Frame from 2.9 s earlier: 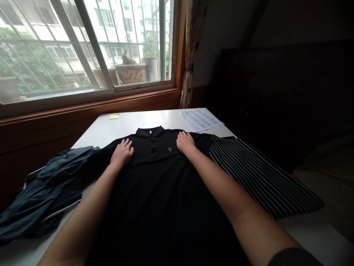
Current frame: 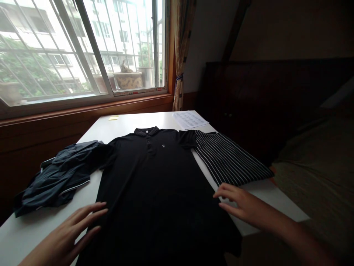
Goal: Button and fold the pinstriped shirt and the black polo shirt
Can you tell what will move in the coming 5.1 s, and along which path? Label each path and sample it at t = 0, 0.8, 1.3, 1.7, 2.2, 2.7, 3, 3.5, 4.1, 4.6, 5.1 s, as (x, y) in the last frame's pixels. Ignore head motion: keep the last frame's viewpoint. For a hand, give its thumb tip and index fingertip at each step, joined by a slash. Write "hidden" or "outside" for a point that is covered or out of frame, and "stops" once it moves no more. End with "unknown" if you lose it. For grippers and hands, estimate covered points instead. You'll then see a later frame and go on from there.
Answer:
right hand: (221, 205)/(214, 200) (188, 136)/(195, 131) (192, 136)/(198, 130) unknown

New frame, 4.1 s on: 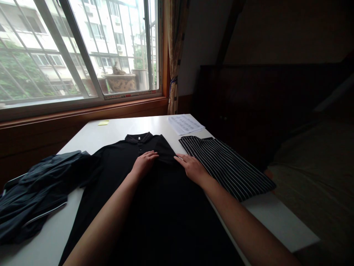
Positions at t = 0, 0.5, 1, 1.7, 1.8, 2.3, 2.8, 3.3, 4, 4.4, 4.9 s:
black polo shirt: (147, 196) (147, 196) (147, 196) (147, 195) (147, 196) (147, 195) (145, 184) (145, 181) (145, 184) (146, 186) (146, 187)
left hand: (153, 159)/(160, 157) (152, 159)/(159, 154) (153, 158)/(159, 154) (157, 157)/(157, 157) (157, 155)/(157, 156) (162, 140)/(159, 136) (162, 135)/(161, 132) (167, 135)/(169, 132) (170, 144)/(169, 137) (170, 144)/(168, 136) (172, 150)/(170, 142)
right hand: (185, 164)/(174, 158) (175, 168)/(172, 163) (174, 165)/(174, 165) (177, 169)/(172, 164) (179, 167)/(173, 162) (185, 163)/(183, 162) (184, 163)/(181, 163) (184, 164)/(174, 158) (182, 169)/(174, 163) (179, 171)/(173, 165) (176, 176)/(172, 165)

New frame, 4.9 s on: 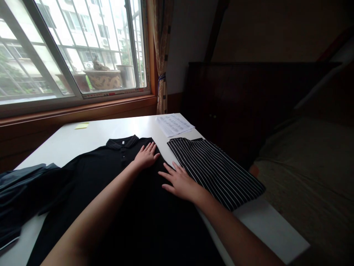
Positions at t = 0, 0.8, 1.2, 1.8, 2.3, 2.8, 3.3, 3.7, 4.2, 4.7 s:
black polo shirt: (128, 202) (129, 204) (129, 208) (129, 208) (131, 210) (130, 213) (130, 211) (129, 210) (125, 212) (122, 212)
left hand: (159, 155)/(157, 146) (156, 150)/(154, 142) (159, 162)/(159, 152) (137, 177)/(139, 167) (45, 179)/(35, 179) (78, 161)/(77, 156) (86, 189)/(91, 175) (64, 209)/(68, 194) (53, 210)/(57, 204) (48, 214)/(52, 211)

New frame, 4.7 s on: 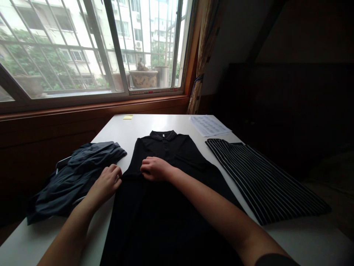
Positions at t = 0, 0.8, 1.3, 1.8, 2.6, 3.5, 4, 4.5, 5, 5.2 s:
black polo shirt: (170, 191) (170, 187) (169, 185) (170, 188) (169, 183) (169, 186) (169, 189) (169, 195) stops
left hand: (120, 177)/(122, 177) (144, 188)/(146, 170) (144, 188)/(144, 175) (141, 183)/(141, 168) (142, 188)/(142, 173) (140, 182)/(140, 168) (140, 182)/(141, 168) (139, 183)/(140, 169) (135, 177)/(137, 171) (135, 177)/(137, 172)
right hand: (143, 173)/(143, 172) (133, 151)/(135, 143) (137, 146)/(137, 139) (137, 153)/(136, 146) unknown

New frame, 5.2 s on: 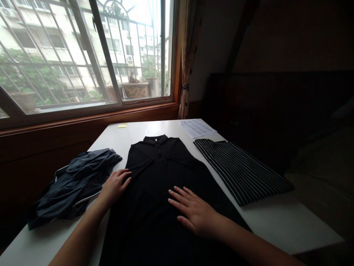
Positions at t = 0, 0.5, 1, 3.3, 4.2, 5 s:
black polo shirt: (163, 192) (163, 192) (163, 192) (187, 208) (187, 207) (179, 184)
left hand: (131, 178)/(132, 174) (130, 177)/(131, 174) (124, 173)/(123, 169) (131, 190)/(134, 187) (148, 157)/(143, 156) (128, 148)/(124, 149)
right hand: (178, 221)/(168, 200) (177, 252)/(162, 224) (210, 198)/(203, 185) (247, 180)/(239, 164) unknown

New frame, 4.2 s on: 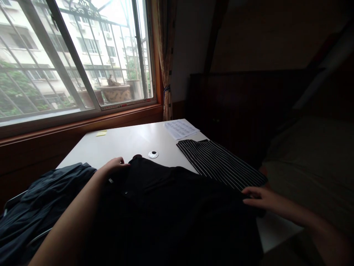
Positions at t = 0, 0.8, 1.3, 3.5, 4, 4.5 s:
black polo shirt: (174, 213) (163, 191) (162, 190) (164, 188) (160, 207) (161, 212)
left hand: (128, 166)/(124, 165) (106, 159)/(102, 160) (121, 153)/(119, 152) (64, 228)/(84, 214) unknown

